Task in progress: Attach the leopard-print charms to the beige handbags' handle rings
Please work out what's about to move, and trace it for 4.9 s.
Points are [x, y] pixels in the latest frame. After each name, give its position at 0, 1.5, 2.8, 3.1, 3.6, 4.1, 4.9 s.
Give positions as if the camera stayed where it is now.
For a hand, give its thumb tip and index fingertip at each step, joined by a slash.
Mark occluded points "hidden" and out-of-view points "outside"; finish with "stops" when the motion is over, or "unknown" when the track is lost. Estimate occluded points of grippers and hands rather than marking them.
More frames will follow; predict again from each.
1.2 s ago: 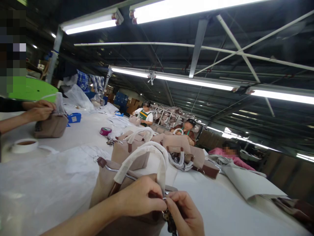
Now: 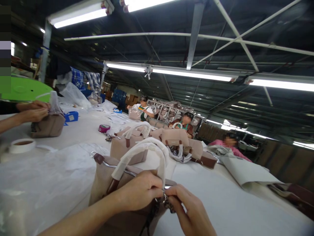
leopard-print charm with metal ring: [164, 205] [165, 194] [160, 206] [159, 210] [165, 201] [167, 204] [170, 200]
left hand: [160, 194]/[154, 199] [161, 188]/[159, 193] [151, 194]/[163, 190] [158, 193]/[163, 196] [158, 189]/[155, 190] [158, 192]/[156, 194] [155, 193]/[167, 181]
right hand: [171, 196]/[166, 202] [159, 195]/[160, 185] [159, 201]/[157, 194] [162, 192]/[160, 200] [160, 198]/[160, 184] [163, 199]/[160, 188] [168, 195]/[163, 188]

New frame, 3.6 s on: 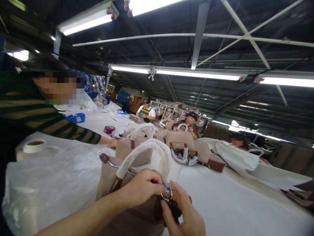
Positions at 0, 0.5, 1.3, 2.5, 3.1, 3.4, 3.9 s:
leopard-print charm with metal ring: [172, 205] [174, 209] [177, 204] [180, 203] [179, 200] [183, 197] [171, 212]
left hand: [164, 192]/[161, 193] [165, 195]/[162, 197] [161, 196]/[174, 185] [162, 186]/[173, 174] [162, 182]/[168, 169] [163, 201]/[169, 168] [163, 196]/[173, 171]
right hand: [167, 202]/[166, 187] [169, 203]/[166, 192] [175, 199]/[170, 191] [160, 191]/[158, 193] [158, 185]/[157, 191] [167, 186]/[167, 190] [169, 196]/[166, 194]

